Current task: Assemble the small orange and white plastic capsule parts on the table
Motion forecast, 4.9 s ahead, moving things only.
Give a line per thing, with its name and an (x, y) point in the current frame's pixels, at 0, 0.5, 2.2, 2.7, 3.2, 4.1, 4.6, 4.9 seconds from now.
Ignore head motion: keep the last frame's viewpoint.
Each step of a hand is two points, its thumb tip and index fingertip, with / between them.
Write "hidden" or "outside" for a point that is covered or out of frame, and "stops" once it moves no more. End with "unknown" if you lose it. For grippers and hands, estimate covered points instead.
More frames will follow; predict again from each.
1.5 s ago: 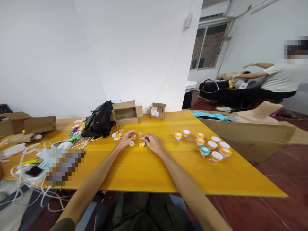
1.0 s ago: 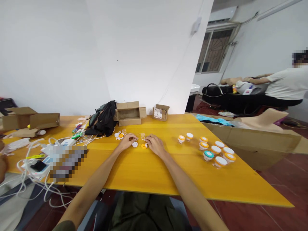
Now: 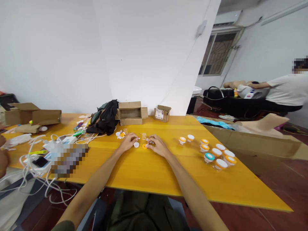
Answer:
orange round capsule cap: (144, 146) (144, 146) (144, 146) (144, 146) (144, 146) (151, 147) (149, 149) (149, 151)
small white plastic clip: (147, 146) (147, 145) (153, 141) (150, 150) hidden hidden hidden hidden
left hand: (138, 138)/(139, 141) (145, 147)/(146, 147) (139, 133)/(142, 136) (137, 132)/(141, 133) (136, 135)/(139, 136) (145, 143)/(146, 146) stops
right hand: (146, 146)/(146, 145) (148, 143)/(148, 144) (153, 140)/(151, 142) (152, 147)/(149, 148) (147, 149)/(145, 147) (150, 149)/(149, 145) (150, 151)/(148, 150) (148, 152)/(147, 151)

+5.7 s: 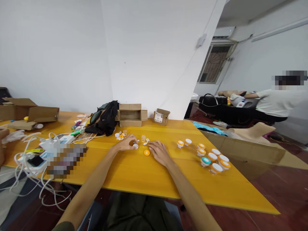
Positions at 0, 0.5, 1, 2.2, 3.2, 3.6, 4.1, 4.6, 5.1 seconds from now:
left hand: (137, 149)/(137, 146) (138, 146)/(138, 145) (135, 145)/(138, 145) (138, 143)/(140, 145) (136, 143)/(140, 144) (136, 144)/(141, 144) (139, 146)/(141, 144) (135, 140)/(141, 140) (136, 139)/(138, 142)

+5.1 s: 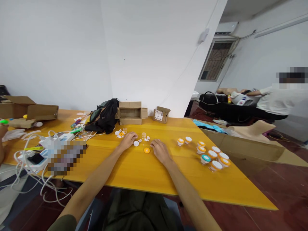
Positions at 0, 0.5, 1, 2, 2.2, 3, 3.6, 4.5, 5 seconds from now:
small white plastic insert: (140, 141) (145, 143) (146, 148) (146, 148) (146, 148) (146, 148) (146, 148) stops
left hand: (136, 137)/(138, 140) (145, 145)/(147, 146) (145, 149)/(146, 151) (146, 150)/(147, 151) (146, 150)/(147, 150) (147, 150)/(148, 151) (146, 148)/(147, 150) (147, 154)/(145, 153) (147, 153)/(146, 153)
right hand: (152, 145)/(149, 148) (152, 146)/(149, 148) (148, 151)/(146, 150) (148, 150)/(146, 150) (148, 150)/(146, 150) (148, 150)/(146, 151) (149, 148)/(147, 149) (151, 146)/(149, 149) (150, 145)/(150, 148)

